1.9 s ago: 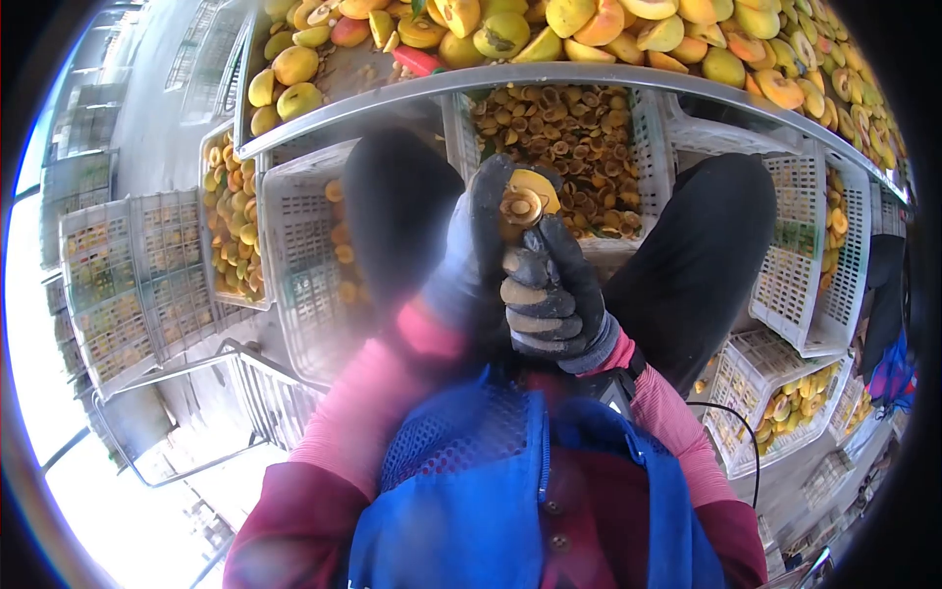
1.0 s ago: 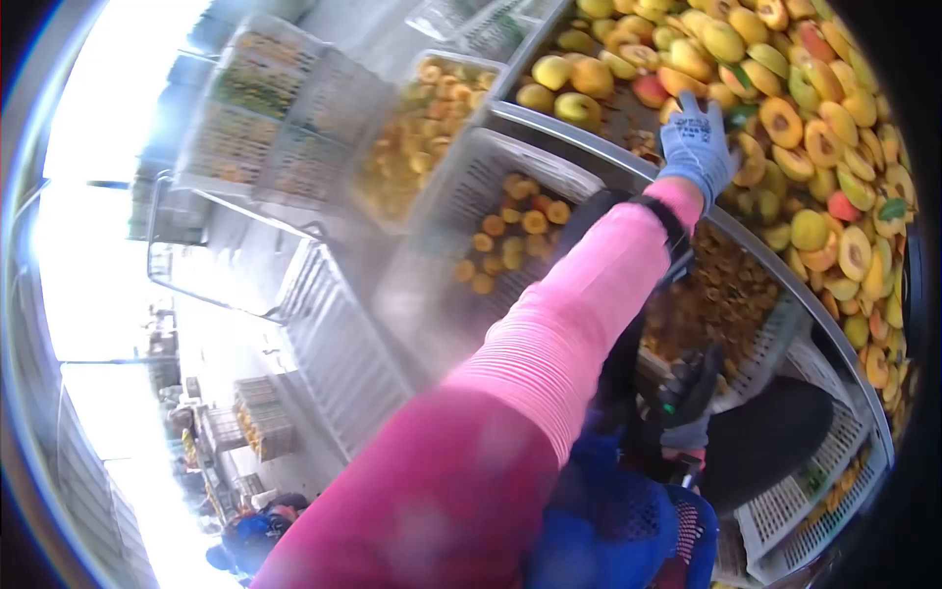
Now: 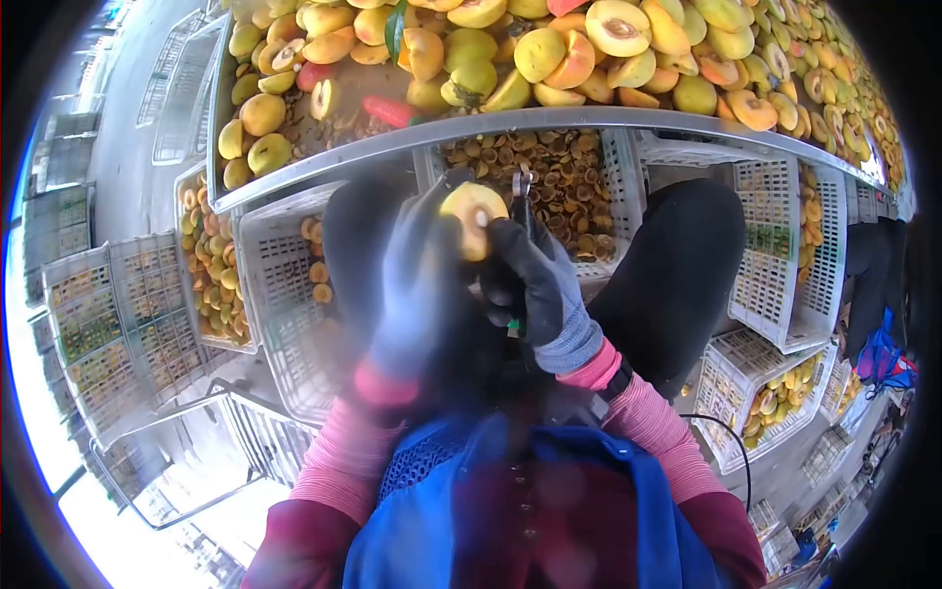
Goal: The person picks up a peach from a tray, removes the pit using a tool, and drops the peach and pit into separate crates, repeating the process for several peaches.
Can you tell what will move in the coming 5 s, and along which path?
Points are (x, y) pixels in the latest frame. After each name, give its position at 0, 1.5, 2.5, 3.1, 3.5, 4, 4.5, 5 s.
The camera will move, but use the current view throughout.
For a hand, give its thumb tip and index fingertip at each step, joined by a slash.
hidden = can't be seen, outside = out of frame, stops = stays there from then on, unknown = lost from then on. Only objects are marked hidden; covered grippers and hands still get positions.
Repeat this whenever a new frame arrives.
metal pitting tool: (523, 194) hidden hidden hidden (572, 191) (492, 291) (494, 314) (503, 303)
yellow peach half: (474, 219) (501, 269) hidden hidden hidden hidden hidden hidden
yellow peach half: (322, 99) (322, 99) (458, 109) (472, 267) (494, 234) (478, 266) (486, 272) (496, 273)
brown peach pit: hidden hidden (465, 107) (497, 251) (506, 227) (476, 265) (484, 277) (492, 277)
left hand: (467, 224)/(446, 180) (495, 270)/(487, 231) (469, 123)/(481, 56) (484, 269)/(526, 197) (500, 302)/(452, 181) (476, 269)/(454, 214) (475, 275)/(463, 228) (480, 271)/(490, 230)
right hand: (501, 219)/(482, 224) (542, 283)/(534, 343) (526, 260)/(516, 272) (555, 228)/(533, 230) (548, 239)/(514, 229) (489, 307)/(503, 298) (488, 328)/(501, 290) (499, 320)/(497, 281)

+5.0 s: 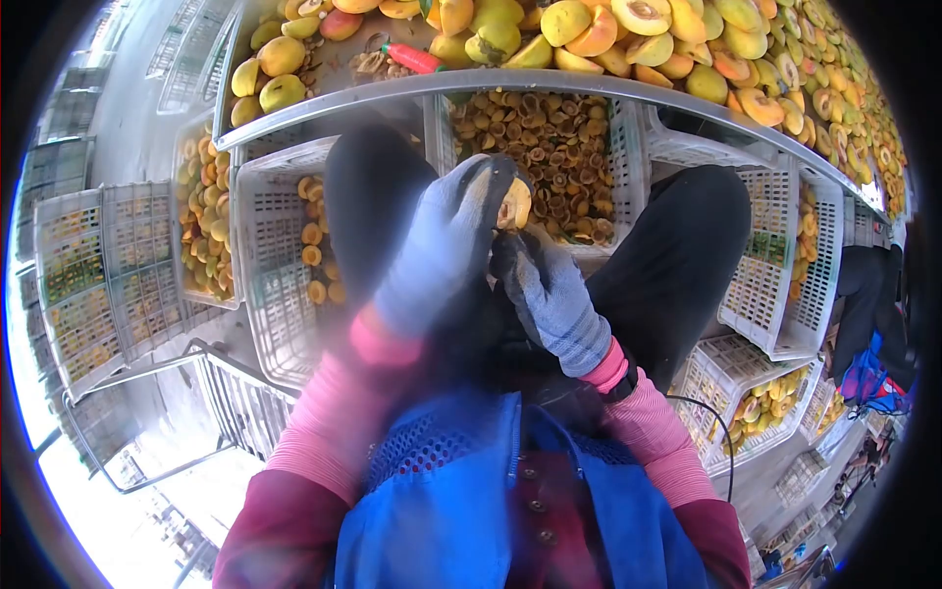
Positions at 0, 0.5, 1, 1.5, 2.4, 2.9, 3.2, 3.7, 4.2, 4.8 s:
metal pitting tool: (511, 244) (519, 247) (519, 219) (592, 180) (492, 229) (509, 218) (512, 219) (521, 225) (536, 234) (550, 203)
orange peach half: (456, 13) (456, 13) (456, 13) (504, 87) (494, 190) (499, 188) (504, 191) (523, 188) (538, 202) hidden
brown peach pit: (503, 214) (511, 215) (515, 197) (591, 151) hidden hidden hidden hidden hidden hidden
left hand: (492, 207)/(507, 164) (501, 171)/(522, 180) (299, 149)/(272, 138) (509, 106)/(501, 50) (473, 213)/(456, 166) (469, 184)/(474, 175) (472, 192)/(473, 171) (510, 193)/(507, 162) (525, 177)/(530, 177) (287, 153)/(258, 153)
right hand: (507, 258)/(505, 224) (537, 227)/(529, 286) (535, 208)/(516, 241) (599, 159)/(560, 197) (521, 248)/(524, 222) (511, 253)/(525, 226) (520, 252)/(524, 221) (535, 245)/(521, 217) (559, 225)/(534, 288) (564, 202)/(540, 231)

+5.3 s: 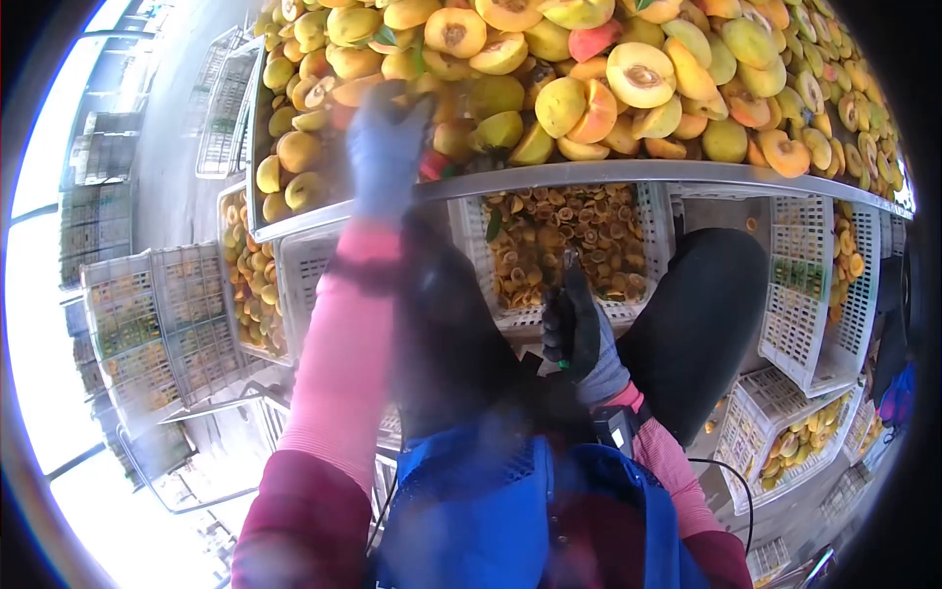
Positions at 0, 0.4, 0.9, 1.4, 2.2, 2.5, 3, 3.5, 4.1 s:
metal pitting tool: (570, 269) (555, 246) (520, 328) (526, 331) (523, 335) (526, 336) (521, 331) (525, 343) (527, 349)
orange peach half: hidden (505, 267) (513, 302) (523, 308) (520, 315) (523, 313) (514, 311) (521, 316) (532, 320)
left hand: (429, 102)/(405, 95) (491, 253)/(506, 229) (481, 290)/(497, 269) (497, 304)/(502, 280) (500, 315)/(499, 289) (502, 307)/(497, 281) (488, 304)/(489, 281) (504, 306)/(506, 291) (519, 308)/(522, 290)
right hand: (574, 280)/(557, 304) (536, 273)/(534, 257) (521, 355)/(540, 329) (528, 358)/(535, 320) (524, 368)/(532, 327) (520, 360)/(533, 319) (522, 364)/(536, 320) (520, 359)/(529, 323) (544, 347)/(523, 397)

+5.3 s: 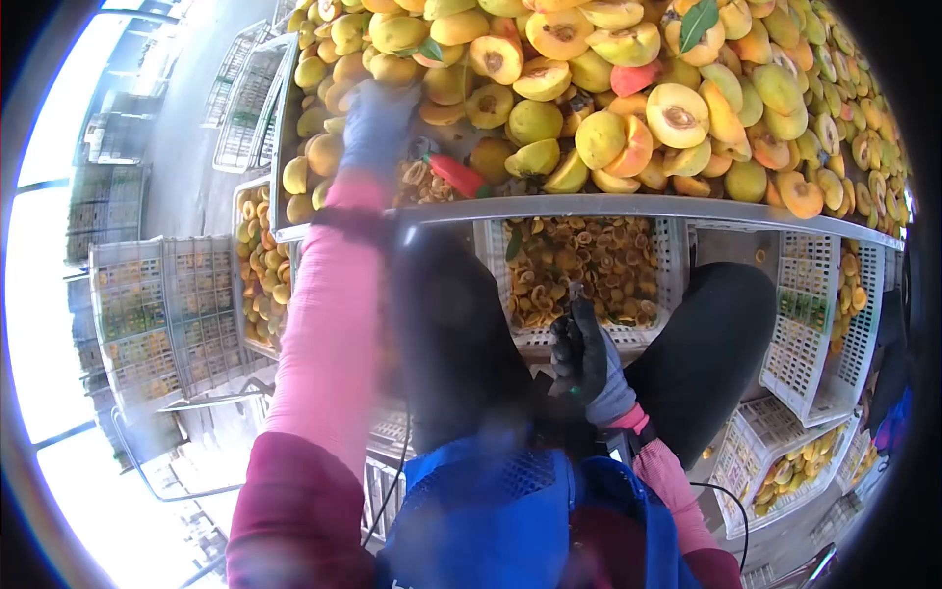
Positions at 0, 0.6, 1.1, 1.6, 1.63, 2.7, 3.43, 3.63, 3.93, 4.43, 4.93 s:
metal pitting tool: (574, 297) (564, 266) (528, 333) (530, 352) (530, 351) (539, 368) (532, 386) (529, 385) (526, 389) (557, 358) hidden
large orange peach half: hidden (527, 311) (511, 333) (515, 344) (515, 343) (537, 351) (526, 370) (519, 373) (511, 365) (439, 346) hidden
left hand: (420, 90)/(383, 88) (523, 349)/(506, 269) (500, 319)/(493, 291) (506, 326)/(509, 301) (507, 325)/(511, 302) (527, 328)/(550, 317) (521, 347)/(542, 326) (523, 356)/(551, 325) (527, 356)/(543, 315) (410, 336)/(415, 298) (494, 398)/(492, 383)
right hand: (583, 304)/(563, 334) (564, 290)/(537, 298) (529, 362)/(545, 343) (527, 377)/(541, 345) (526, 376)/(538, 345) (552, 359)/(536, 406) (548, 372)/(530, 419) (546, 369)/(528, 415) (546, 371)/(543, 422) (576, 343)/(550, 388) (545, 339)/(529, 360)

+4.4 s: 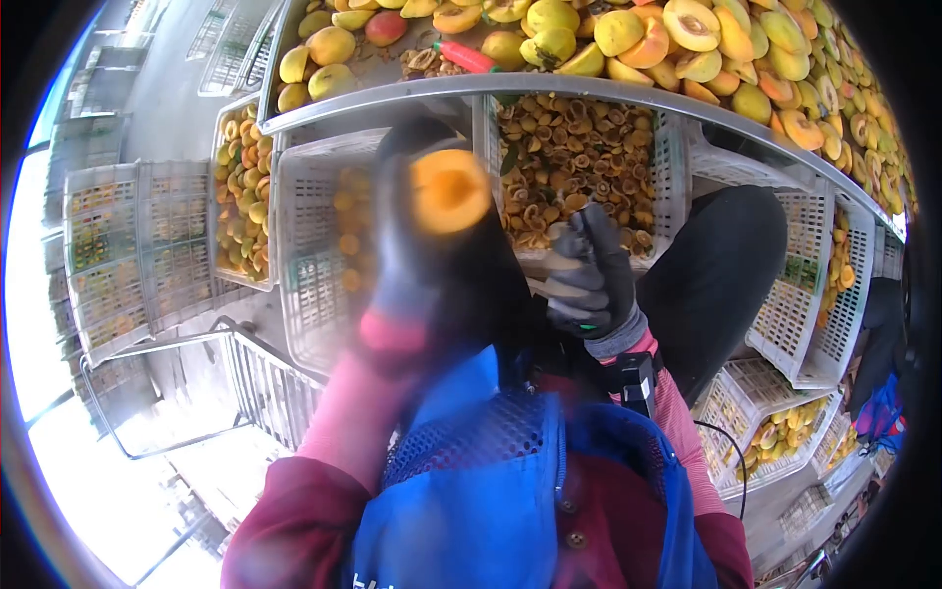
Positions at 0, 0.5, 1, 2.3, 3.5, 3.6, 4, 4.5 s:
metal pitting tool: (578, 224) hidden hidden (627, 198) (550, 208) (549, 208) (557, 224) (584, 235)
orange peach half: hidden hidden hidden hidden (548, 179) (547, 179) (550, 185) (582, 199)
brown peach pit: hidden hidden hidden hidden (548, 193) (547, 191) (554, 197) (581, 214)
left hand: (416, 177)/(422, 150) (535, 208)/(530, 194) (773, 405)/(782, 387) outside (543, 195)/(523, 151) (547, 197)/(516, 150) (552, 210)/(543, 156) (579, 189)/(588, 178)
right hand: (598, 211)/(572, 256) (557, 222)/(536, 248) (572, 235)/(554, 255) (626, 208)/(608, 213) (561, 241)/(564, 218) (557, 239)/(566, 214) (559, 236)/(552, 225) (600, 224)/(582, 277)

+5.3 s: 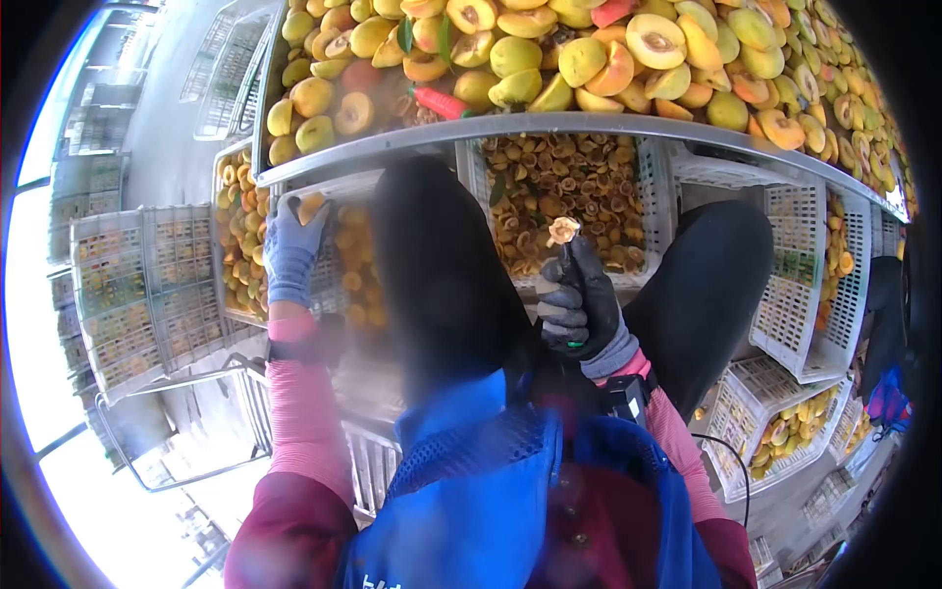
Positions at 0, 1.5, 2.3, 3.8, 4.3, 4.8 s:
metal pitting tool: (568, 255) (511, 235) (534, 256) (567, 261) (561, 211) (508, 199)
orange peach half: (353, 113) (501, 206) (525, 225) (437, 239) hidden hidden
yellow-orange peach half: (425, 66) (425, 66) (425, 66) (425, 66) (463, 112) (510, 176)
brown peach pit: hidden (509, 217) (530, 235) (566, 233) hidden hidden
left hand: (317, 189)/(300, 187) (502, 235)/(497, 204) (502, 230)/(508, 213) (400, 214)/(430, 205) (432, 60)/(415, 64) (487, 188)/(474, 147)
right hand: (579, 242)/(562, 273) (532, 262)/(531, 235) (532, 277)/(548, 243) (584, 251)/(561, 301) (575, 214)/(550, 247) (520, 219)/(510, 203)

